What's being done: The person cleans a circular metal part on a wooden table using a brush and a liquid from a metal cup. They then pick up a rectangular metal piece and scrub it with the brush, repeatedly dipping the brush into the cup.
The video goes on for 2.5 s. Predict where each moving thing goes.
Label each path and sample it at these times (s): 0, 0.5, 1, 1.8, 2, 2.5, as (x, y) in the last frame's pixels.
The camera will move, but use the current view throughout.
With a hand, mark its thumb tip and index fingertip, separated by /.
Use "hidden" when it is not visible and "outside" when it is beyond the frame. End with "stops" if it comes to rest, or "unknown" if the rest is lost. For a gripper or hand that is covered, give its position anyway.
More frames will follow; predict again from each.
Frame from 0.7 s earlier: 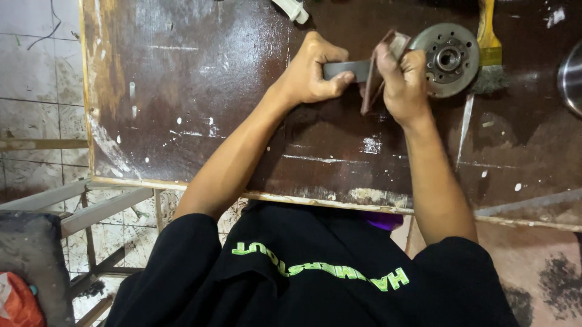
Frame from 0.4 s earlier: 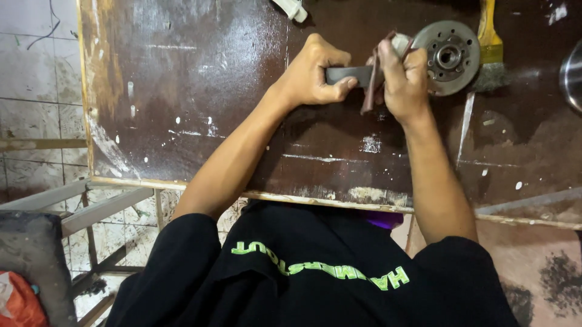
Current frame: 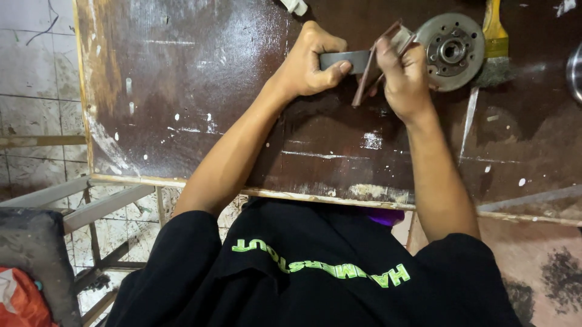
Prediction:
curved gray metal clutch shoe: (347, 61) (343, 54) (348, 38) (350, 42) stops
folded reddish-brown sandpaper: (377, 62) (368, 74) (408, 31) (385, 28) (387, 40) (382, 36)
left hand: (346, 64)/(326, 67) (343, 58)/(326, 64) (342, 42)/(328, 59) (346, 47)/(330, 58) stops
right hand: (380, 47)/(379, 65) (366, 63)/(369, 68) (396, 35)/outside (401, 41)/(389, 28) (395, 34)/(391, 44) (373, 61)/(391, 73)

